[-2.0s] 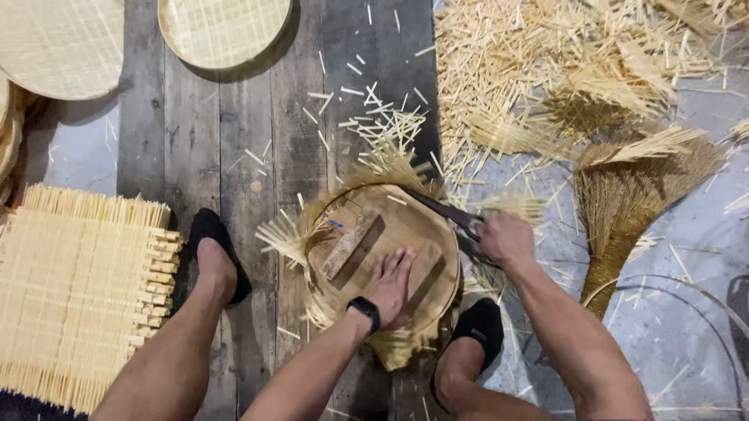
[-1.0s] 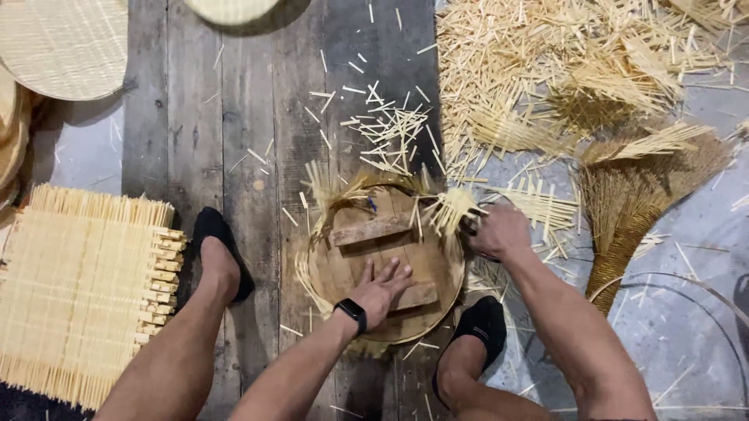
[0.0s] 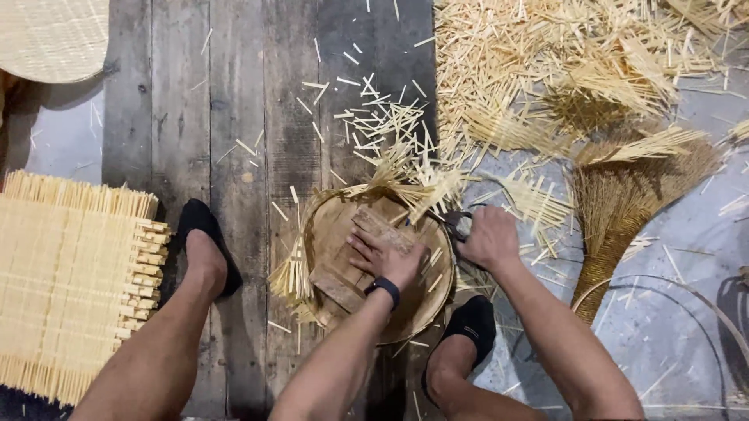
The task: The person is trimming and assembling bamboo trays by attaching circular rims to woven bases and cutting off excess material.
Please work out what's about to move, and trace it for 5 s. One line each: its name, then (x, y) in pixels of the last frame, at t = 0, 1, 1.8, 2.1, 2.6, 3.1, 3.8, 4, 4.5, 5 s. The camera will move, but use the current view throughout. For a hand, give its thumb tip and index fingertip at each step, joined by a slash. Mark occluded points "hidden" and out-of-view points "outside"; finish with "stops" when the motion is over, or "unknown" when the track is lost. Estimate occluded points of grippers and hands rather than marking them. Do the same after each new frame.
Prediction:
black scissors: (452, 222) (442, 214) (458, 219) (454, 222) (465, 241) (453, 215) (484, 235) (479, 241) (479, 237) (467, 227)
round woven bamboo tray: (378, 264) (376, 263) (374, 265) (373, 268) (376, 265) (378, 265) (370, 266) (372, 265) (369, 269) (363, 272)
wooden disc mold with two handles: (377, 264) (376, 266) (374, 265) (373, 268) (376, 265) (378, 265) (370, 264) (372, 264) (369, 267) (363, 272)
frayed woven bamboo offcut strip: hidden (444, 203) (383, 188) (417, 188) (428, 196) (442, 193) (485, 218) (479, 226) (468, 225) (469, 205)
left hand: (422, 242)/(353, 230) (430, 294)/(381, 228) (401, 313)/(402, 243) (385, 301)/(404, 255) (394, 310)/(409, 257) (397, 308)/(409, 257) (364, 299)/(399, 284) (368, 320)/(404, 286) (358, 320)/(395, 300) (355, 320)/(376, 316)
right hand: (458, 239)/(487, 227) (455, 236)/(484, 230) (474, 238)/(488, 220) (476, 236)/(487, 229) (473, 264)/(498, 250) (462, 237)/(486, 221) (487, 242)/(502, 235) (474, 240)/(489, 231) (478, 241)/(493, 225) (473, 236)/(490, 225)

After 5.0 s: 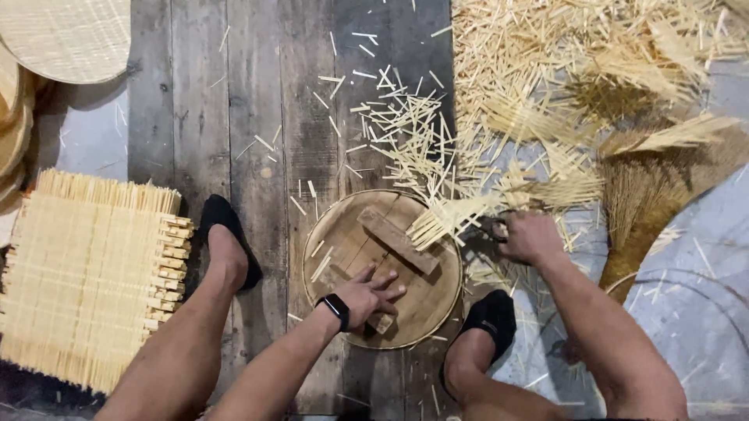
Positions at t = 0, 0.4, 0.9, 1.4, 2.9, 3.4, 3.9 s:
black scissors: (489, 229) (477, 217) (555, 270) (689, 91) (535, 239) stops
frayed woven bamboo offcut strip: (491, 207) (498, 199) (523, 135) (681, 53) hidden hidden hidden
left hand: (373, 318)/(394, 315) (375, 321)/(397, 322) (379, 324)/(400, 322) (367, 335)/(392, 325) (424, 205)/(416, 203) (379, 180)/(376, 184) (326, 227)/(321, 226)
right hand: (495, 238)/(514, 228) (486, 225)/(505, 228) (560, 283)/(579, 291) (639, 133)/(666, 150) (460, 275)/(463, 277) (459, 280)/(467, 277) (458, 283)/(463, 281)

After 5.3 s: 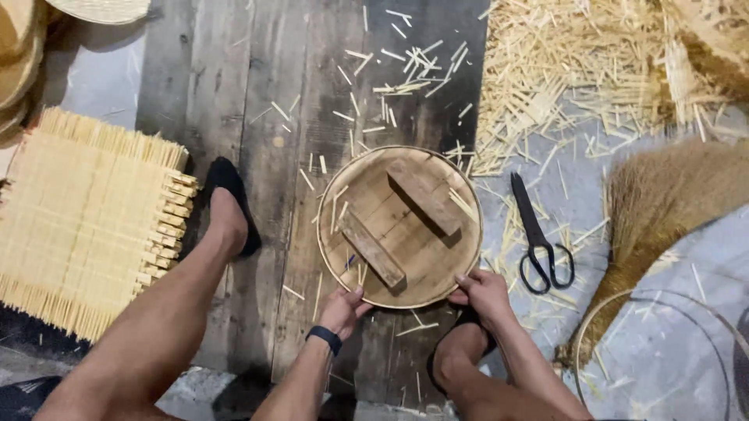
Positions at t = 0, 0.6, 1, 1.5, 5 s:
round woven bamboo tray: (399, 227) (386, 200) (433, 181) (460, 178) outside
wooden disc mold with two handles: (399, 228) (395, 206) (446, 208) (464, 213) (425, 187)
square woven bamboo mat: (89, 220) (89, 220) (89, 220) (89, 220) outside
left hand: (359, 284)/(365, 280) (348, 255)/(343, 244) (371, 246)/(366, 213) (396, 232)/(394, 204) outside
right hand: (458, 275)/(454, 269) (382, 240)/(399, 205) (434, 218)/(427, 197) (462, 219)/(440, 200) (473, 261)/(470, 264)

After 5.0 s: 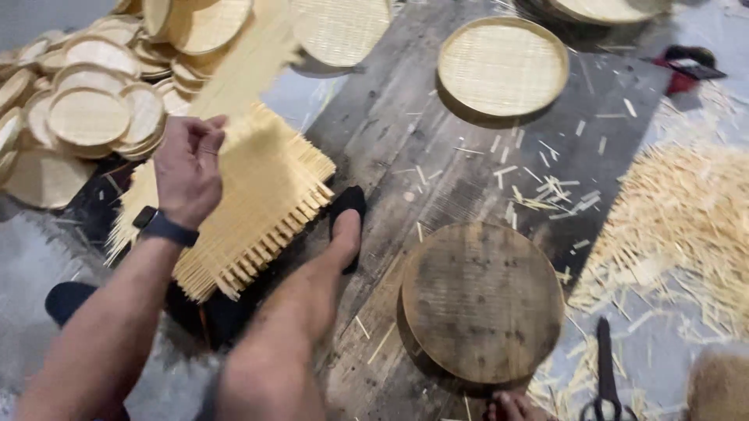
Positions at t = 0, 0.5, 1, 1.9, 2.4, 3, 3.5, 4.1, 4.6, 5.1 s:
square woven bamboo mat: (248, 64) (472, 308) (476, 304) (484, 286) (487, 285) (492, 315) stops
left hand: (216, 129)/(210, 130) (446, 405)/(457, 389) (428, 300)/(411, 271) (446, 358)/(496, 325) (437, 340)/(484, 318) (494, 234)/(508, 261) (471, 265)/(463, 290) (486, 314)/(463, 331) (524, 336)/(531, 366) (540, 349)/(508, 377)
right hand: (506, 394)/(501, 395) (587, 363)/(556, 363) (548, 364)/(546, 359) (552, 361)/(557, 356) outside outside (685, 362)/(647, 367) (606, 408)/(576, 365) (597, 390)/(597, 371) (574, 376)/outside

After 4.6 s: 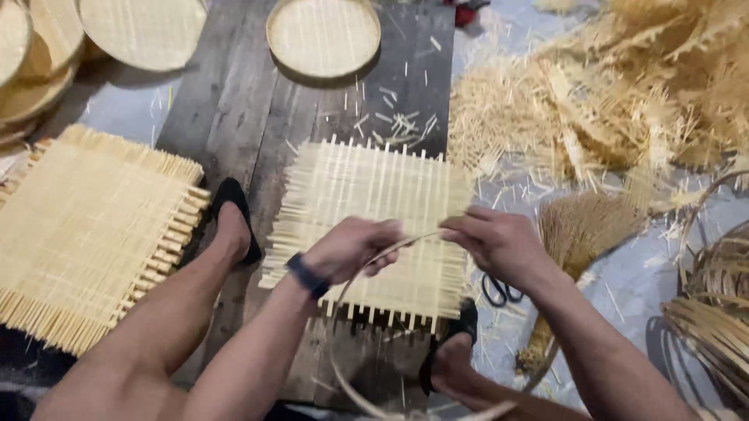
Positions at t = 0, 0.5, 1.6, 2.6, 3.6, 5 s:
thin bamboo hoop: (440, 327) (518, 327) (467, 196) (421, 204) (405, 260) (398, 196)
left hand: (389, 224)/(400, 243) (405, 230)/(390, 263) (305, 198)/(338, 205) (284, 195)/(298, 208) (314, 189)/(323, 210) (280, 199)/(293, 218)
right hand: (447, 238)/(445, 226) (431, 236)/(470, 256) (540, 205)/(510, 211) (516, 222)/(517, 194) (504, 220)/(495, 245) (501, 228)/(483, 217)

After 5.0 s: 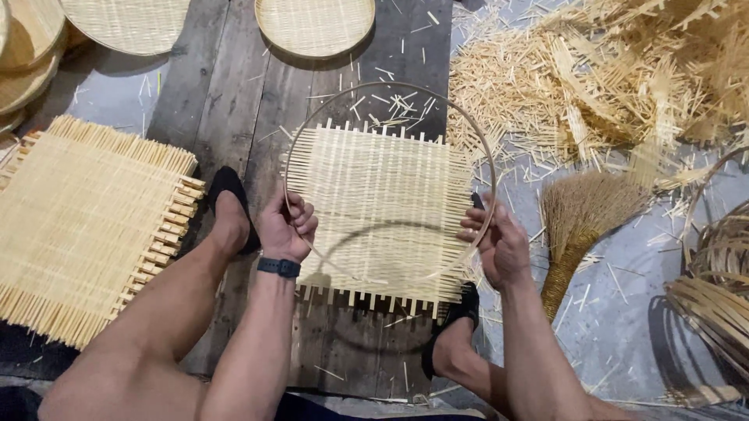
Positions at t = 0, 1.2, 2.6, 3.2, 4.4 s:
square woven bamboo mat: (374, 215) (374, 215) (374, 215) (373, 185) (378, 199)
thin bamboo hoop: (390, 185) (375, 210) (375, 213) (374, 198) (373, 205)
left hand: (276, 185)/(289, 204) (303, 206)/(299, 200) (305, 217)/(300, 210) (327, 162)/(319, 147) (368, 143)/(367, 140)
right hand: (503, 207)/(484, 197) (444, 214)/(452, 209) (444, 219)/(449, 220) (364, 252)/(374, 201) (348, 274)/(354, 229)

